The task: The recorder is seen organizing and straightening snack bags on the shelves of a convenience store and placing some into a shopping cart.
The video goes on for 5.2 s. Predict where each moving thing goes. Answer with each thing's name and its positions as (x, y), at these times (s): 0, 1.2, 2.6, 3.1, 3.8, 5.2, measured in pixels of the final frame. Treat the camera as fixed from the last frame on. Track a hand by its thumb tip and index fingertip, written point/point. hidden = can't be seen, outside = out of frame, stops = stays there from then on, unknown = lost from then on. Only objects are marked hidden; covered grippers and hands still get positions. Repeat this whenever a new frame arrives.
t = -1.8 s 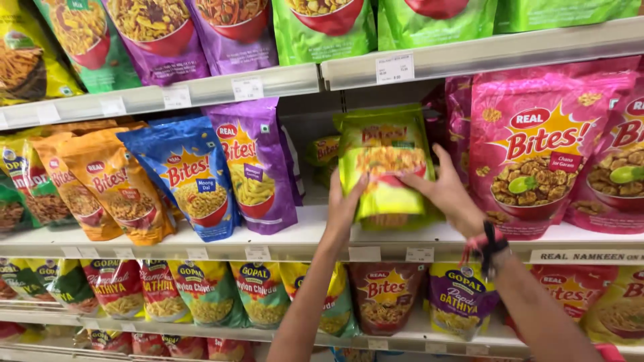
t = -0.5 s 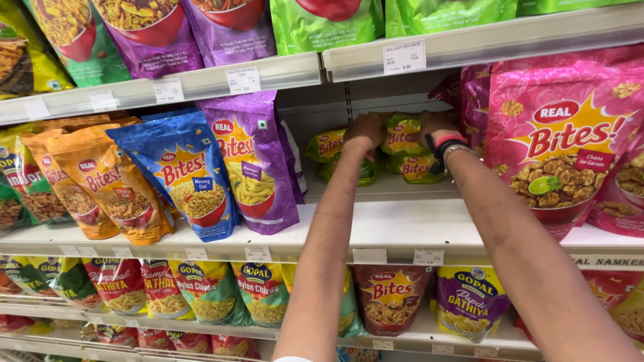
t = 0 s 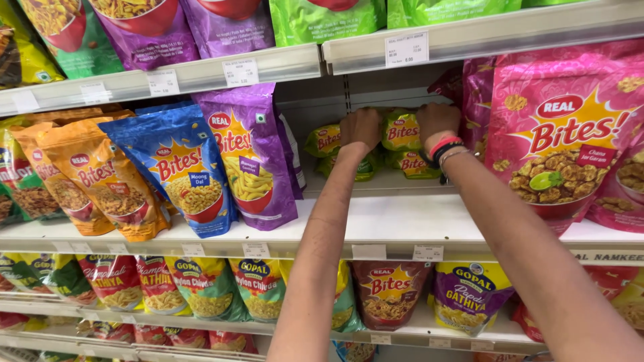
lime green Real Bites snack bag: (404, 130) (412, 127) hidden hidden hidden (410, 118)
lime green Real Bites snack bag: hidden hidden outside outside outside (356, 131)
left hand: (374, 126)/(375, 125) (373, 153)/(377, 140) outside/(347, 345) outside outside (324, 125)/(316, 117)
right hand: (429, 124)/(428, 121) (401, 134)/(392, 118) (430, 349)/(424, 344) outside/(375, 353) outside (373, 156)/(384, 126)

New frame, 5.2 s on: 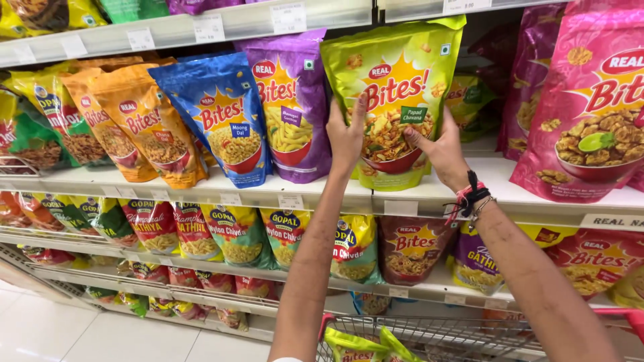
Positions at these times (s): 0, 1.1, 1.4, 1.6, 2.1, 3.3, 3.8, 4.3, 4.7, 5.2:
lime green Real Bites snack bag: (392, 106) (390, 113) (399, 113) (399, 112) (389, 112) (374, 108) (372, 105) (380, 105) (383, 106) hidden
left hand: (363, 97)/(353, 90) (339, 85)/(348, 87) (337, 64)/(337, 67) (342, 66)/(320, 66) (349, 86)/(354, 89) (346, 120)/(347, 121) (367, 126)/(348, 124) (370, 131)/(352, 126) (366, 141)/(339, 129) (371, 291)/(359, 276)
right hand: (406, 131)/(419, 102) (423, 69)/(425, 64) (435, 35)/(450, 42) (442, 35)/(459, 42) (442, 38)/(450, 48) (384, 136)/(394, 118) (389, 135)/(400, 108) (392, 163)/(399, 127) (395, 165)/(425, 126) (431, 289)/(430, 286)

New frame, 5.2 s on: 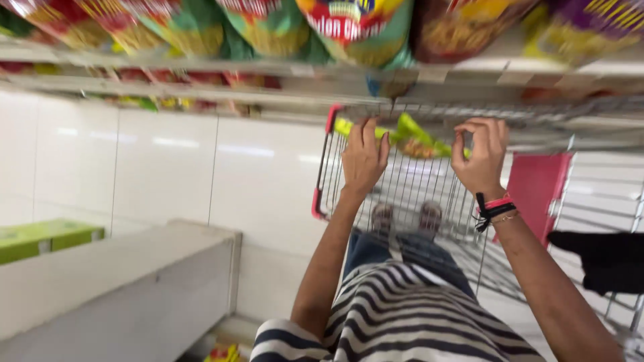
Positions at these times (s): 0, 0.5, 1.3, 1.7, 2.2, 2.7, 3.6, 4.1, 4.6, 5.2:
lime green Real Bites snack bag: (360, 131) (360, 131) (396, 190) (452, 165) outside hidden outside outside outside outside
left hand: (387, 134)/(375, 116) (363, 161)/(338, 148) (379, 200)/(361, 165) (429, 184)/(403, 130) (601, 2)/outside outside outside outside outside outside
right hand: (462, 133)/(463, 129) (391, 176)/(407, 145) (432, 166)/(434, 167) (510, 130)/(502, 124) unknown

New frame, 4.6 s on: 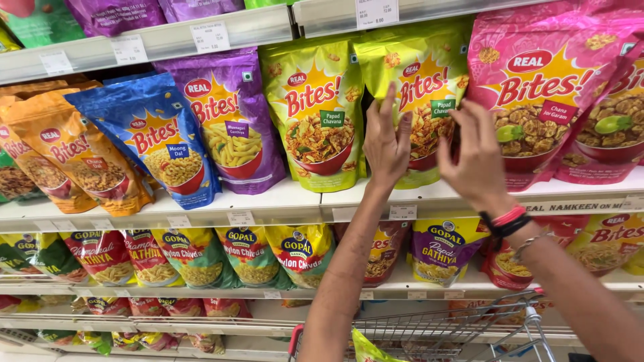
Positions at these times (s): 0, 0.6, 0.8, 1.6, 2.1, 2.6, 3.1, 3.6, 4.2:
left hand: (408, 113)/(390, 84) (392, 127)/(393, 83) (392, 126)/(385, 99) (330, 160)/(284, 148) (316, 167)/(292, 154) (367, 114)/(358, 101) (364, 127)/(360, 120) (360, 135)/(354, 133) (356, 135)/(350, 135)
right hand: (442, 140)/(455, 107) (401, 153)/(456, 120) (401, 150)/(451, 116) (324, 152)/(365, 113) (331, 140)/(356, 126) (393, 138)/(439, 105) (380, 154)/(454, 109) (382, 150)/(449, 106) (375, 142)/(439, 92)

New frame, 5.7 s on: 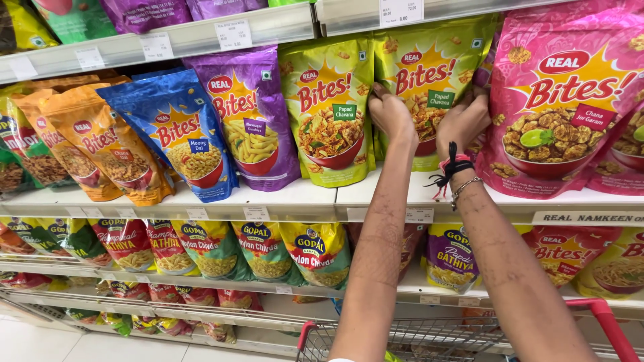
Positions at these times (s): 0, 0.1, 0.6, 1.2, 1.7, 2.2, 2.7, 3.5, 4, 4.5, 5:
left hand: (373, 83)/(393, 89) (376, 87)/(394, 91) (385, 84)/(385, 81) (376, 91)/(385, 92) (406, 111)/(373, 106) (417, 128)/(413, 94) (398, 143)/(393, 126) (306, 151)/(284, 144) (300, 150)/(297, 145) (326, 154)/(290, 145) (344, 163)/(302, 139)
right hand: (471, 93)/(473, 85) (472, 94)/(473, 87) (486, 78)/(477, 84) (474, 91)/(492, 65) (465, 92)/(476, 58) (464, 92)/(472, 63) (438, 124)/(459, 90) (371, 93)/(373, 95) (379, 115)/(381, 109) (373, 117)/(373, 117) (351, 148)/(368, 133)

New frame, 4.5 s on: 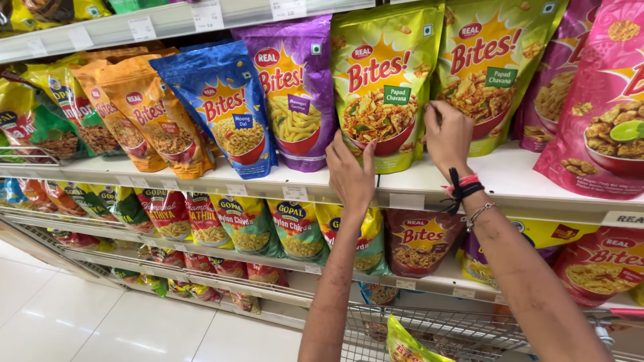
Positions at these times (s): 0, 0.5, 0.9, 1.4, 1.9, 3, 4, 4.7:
lime green Real Bites snack bag: (382, 90) (385, 88) (386, 92) (390, 92) (393, 98) stops
left hand: (373, 142)/(336, 130) (391, 153)/(350, 125) (395, 159)/(360, 123) (397, 164)/(354, 129) (392, 161)/(356, 136) (484, 109)/(427, 103) (427, 95)/(431, 87) (449, 94)/(427, 94)
right hand: (426, 106)/(425, 106) (399, 138)/(417, 123) (394, 145)/(419, 125) (400, 155)/(417, 127) (428, 155)/(443, 129) (477, 113)/(533, 74) (533, 88)/(530, 87) (522, 96)/(523, 84)

